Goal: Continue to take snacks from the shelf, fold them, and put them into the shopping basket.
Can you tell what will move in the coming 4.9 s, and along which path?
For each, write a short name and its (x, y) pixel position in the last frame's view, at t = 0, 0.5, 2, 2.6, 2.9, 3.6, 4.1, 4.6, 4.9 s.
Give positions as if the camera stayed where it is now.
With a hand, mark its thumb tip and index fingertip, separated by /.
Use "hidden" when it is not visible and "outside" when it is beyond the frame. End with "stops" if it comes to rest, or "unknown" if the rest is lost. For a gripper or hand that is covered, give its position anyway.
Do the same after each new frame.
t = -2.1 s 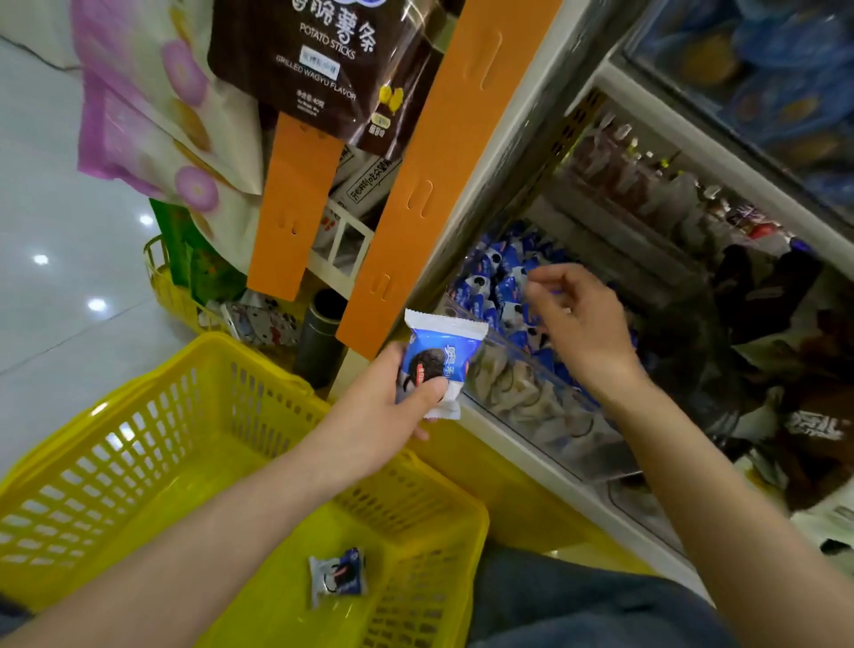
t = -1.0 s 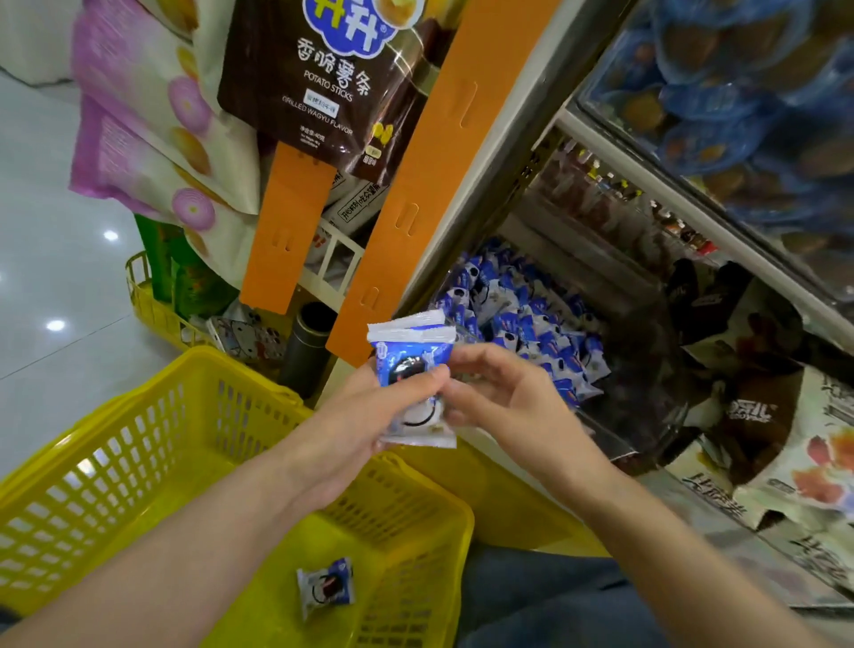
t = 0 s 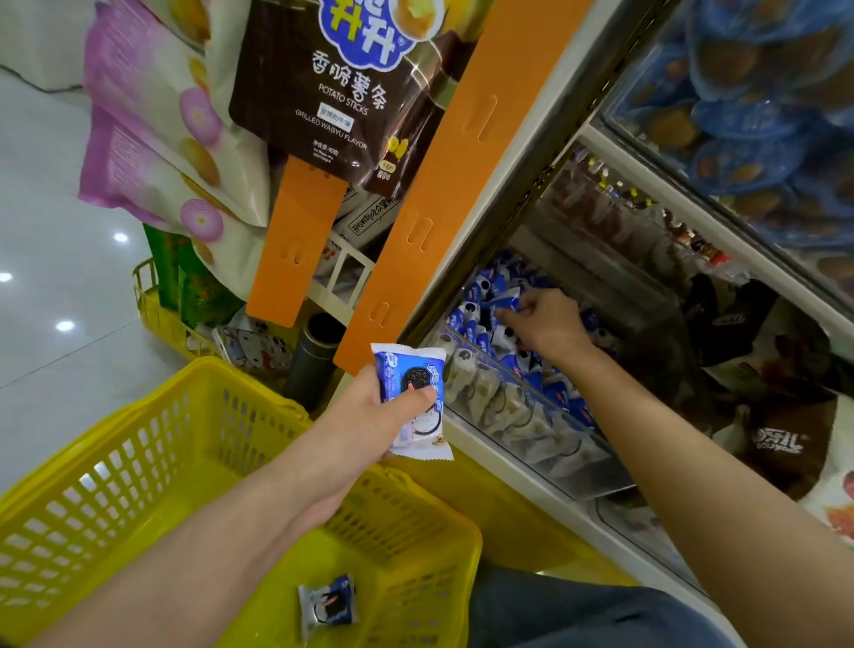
blue and white cookie packet: (508, 315) (492, 308) hidden hidden hidden hidden hidden hidden hidden
blue and white cookie packet: (414, 399) (415, 402) (376, 469) (368, 443) (375, 461) (397, 420) (370, 414) (388, 426) (385, 433)
left hand: (434, 388)/(430, 359) (434, 390)/(425, 362) (380, 407)/(402, 421) (350, 401)/(363, 409) (378, 411)/(382, 432) (361, 415)/(361, 428) (363, 410)/(373, 395) (397, 425)/(387, 381) (372, 423)/(388, 389)
right hand: (495, 306)/(514, 323) (484, 296)/(496, 293) (387, 422)/(384, 423) (366, 481)/(381, 423) (382, 433)/(378, 430) (416, 405)/(414, 406) (388, 429)/(385, 398) (387, 422)/(395, 420) (384, 425)/(393, 408)

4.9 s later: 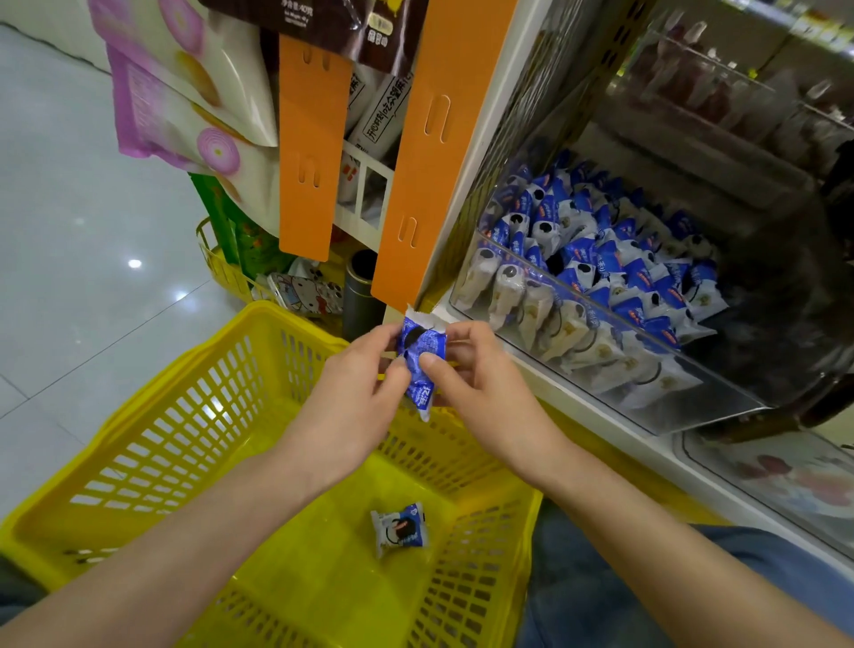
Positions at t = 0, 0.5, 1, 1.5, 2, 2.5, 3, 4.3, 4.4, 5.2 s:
blue and white cookie packet: (420, 361) (414, 376) (405, 366) (413, 362) (408, 343) (438, 319) (476, 283) (475, 282) (491, 283) (589, 239)
blue and white cookie packet: hidden hidden hidden hidden hidden hidden hidden (470, 362) (474, 363) (485, 337)
left hand: (405, 350)/(423, 315) (410, 344)/(409, 333) (382, 328)/(397, 346) (394, 351)/(417, 325) (401, 341)/(415, 320) (440, 324)/(449, 309) (472, 293)/(480, 281) (506, 329)/(489, 307) (509, 330)/(498, 301) (503, 304)/(504, 292)
right hand: (417, 352)/(425, 333) (406, 356)/(416, 359) (392, 361)/(394, 334) (401, 358)/(397, 327) (388, 384)/(409, 302) (443, 333)/(457, 303) (607, 203)/(605, 178) (514, 294)/(506, 269) (530, 277)/(521, 256) (586, 221)/(609, 240)

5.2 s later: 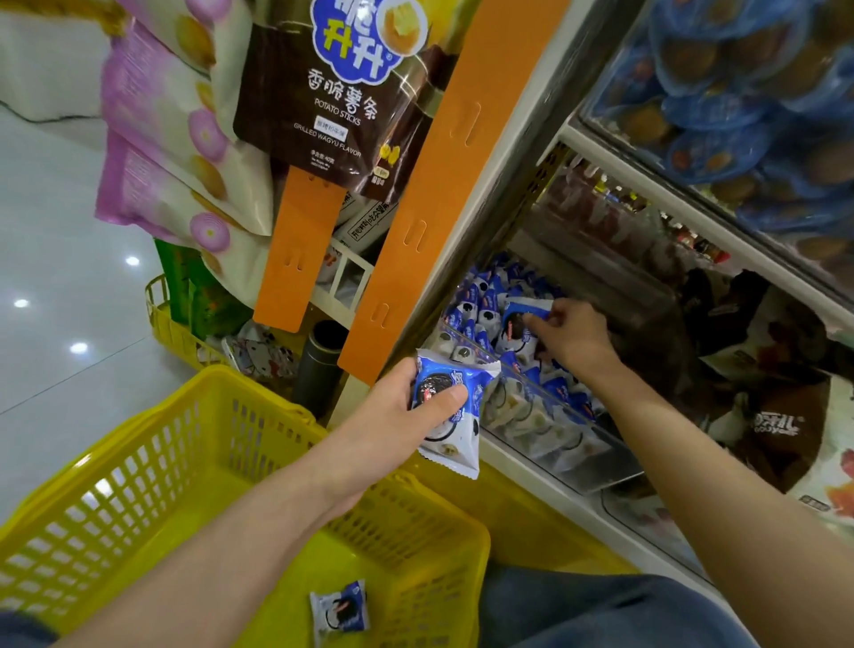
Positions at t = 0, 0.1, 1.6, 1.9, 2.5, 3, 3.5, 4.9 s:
blue and white cookie packet: (450, 410) (450, 411) (434, 421) (404, 441) (379, 465) (394, 406) (377, 425) (391, 410)
left hand: (466, 384)/(465, 373) (466, 384)/(466, 372) (448, 397)/(446, 377) (421, 426)/(417, 406) (383, 412)/(399, 426) (398, 418)/(386, 404) (358, 390)/(356, 414) (366, 405)/(365, 394)
right hand: (522, 313)/(539, 330) (523, 317)/(541, 330) (522, 288)/(513, 284) (424, 394)/(413, 404) (384, 423)/(389, 430) (429, 384)/(427, 390) (383, 448)/(381, 417) (422, 405)/(418, 388)

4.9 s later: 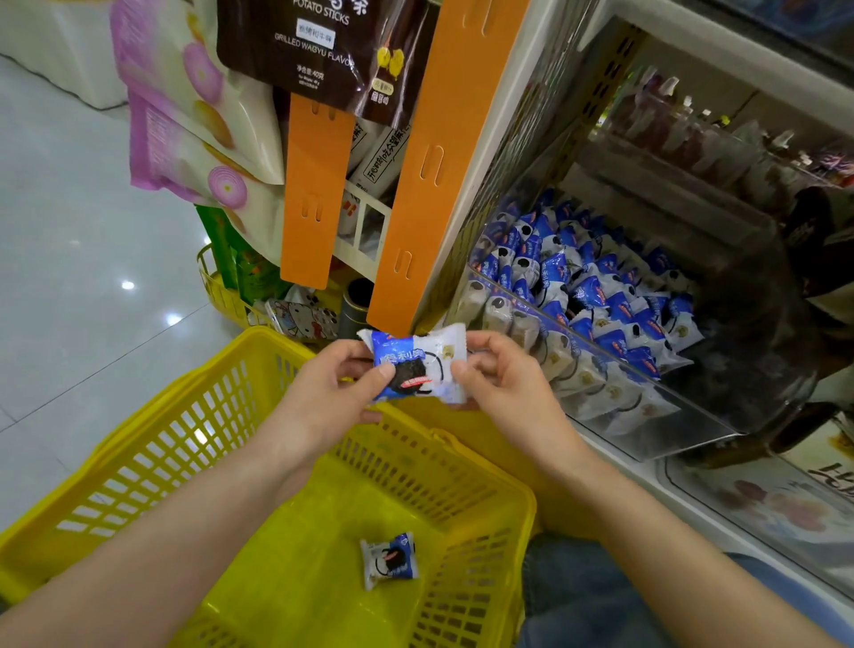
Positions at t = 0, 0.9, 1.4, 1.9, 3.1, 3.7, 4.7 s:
blue and white cookie packet: (416, 366) (428, 427) (402, 358) (427, 367) (435, 384) (430, 370) (426, 354)
left hand: (390, 361)/(389, 350) (413, 370)/(415, 391) (384, 334)/(412, 354) (400, 366)/(414, 342) (416, 374)/(444, 347) (413, 376)/(422, 335) (421, 347)/(435, 337)
right hand: (450, 361)/(446, 342) (416, 383)/(418, 384) (416, 390)/(413, 383) (430, 359)/(428, 340) (443, 362)/(436, 353) (419, 376)/(422, 352) (408, 384)/(430, 305)

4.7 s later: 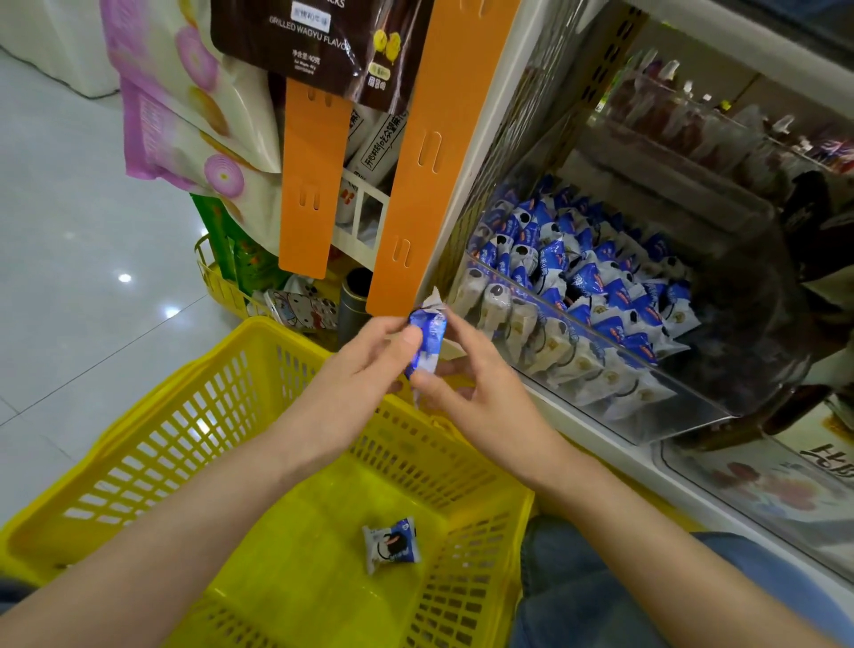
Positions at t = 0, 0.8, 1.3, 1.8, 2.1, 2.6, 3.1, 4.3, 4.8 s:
blue and white cookie packet: (426, 341) (461, 348) (478, 313) (468, 311) (501, 269) (552, 282) (592, 272) hidden hidden
blue and white cookie packet: hidden hidden (584, 279) (591, 218) (478, 331) (479, 327) (475, 320) (454, 358) (424, 402)
left hand: (420, 334)/(434, 324) (465, 350)/(474, 310) (488, 312)/(484, 275) (499, 295)/(485, 279) (518, 327)/(519, 291) (506, 317)/(516, 287) (498, 306)/(502, 274) (476, 361)/(474, 318) (429, 354)/(435, 373)
right hand: (408, 371)/(429, 293) (540, 277)/(531, 280) (573, 276)/(591, 296) (598, 198)/(606, 187) (498, 308)/(501, 295) (561, 275)/(563, 254) (595, 271)/(617, 257) (464, 324)/(464, 311) (431, 365)/(436, 368)

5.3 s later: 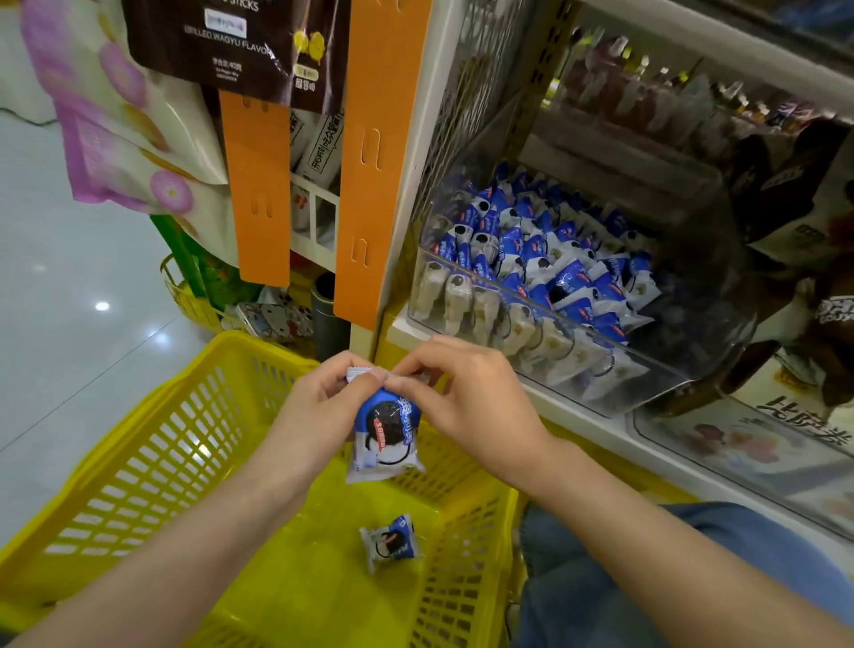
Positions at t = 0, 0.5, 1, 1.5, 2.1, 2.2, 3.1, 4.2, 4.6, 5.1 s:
blue and white cookie packet: (386, 426) (383, 357) (395, 376) (379, 413) (389, 361) (375, 357) (385, 381) (395, 371) (387, 362) (396, 347)
left hand: (385, 366)/(392, 388) (357, 353)/(356, 336) (364, 350)/(374, 353) (380, 359)/(386, 372) (347, 338)/(390, 386) (346, 330)/(393, 365) (396, 382)/(391, 346) (362, 381)/(389, 347) (406, 373)/(406, 341) (398, 339)/(416, 331)
right hand: (385, 376)/(390, 378) (416, 368)/(411, 353) (381, 398)/(381, 364) (382, 367)/(382, 368) (401, 353)/(399, 353) (384, 382)/(383, 378) (389, 367)/(397, 368) (388, 365)/(392, 334) (358, 400)/(386, 320) (397, 357)/(403, 330)

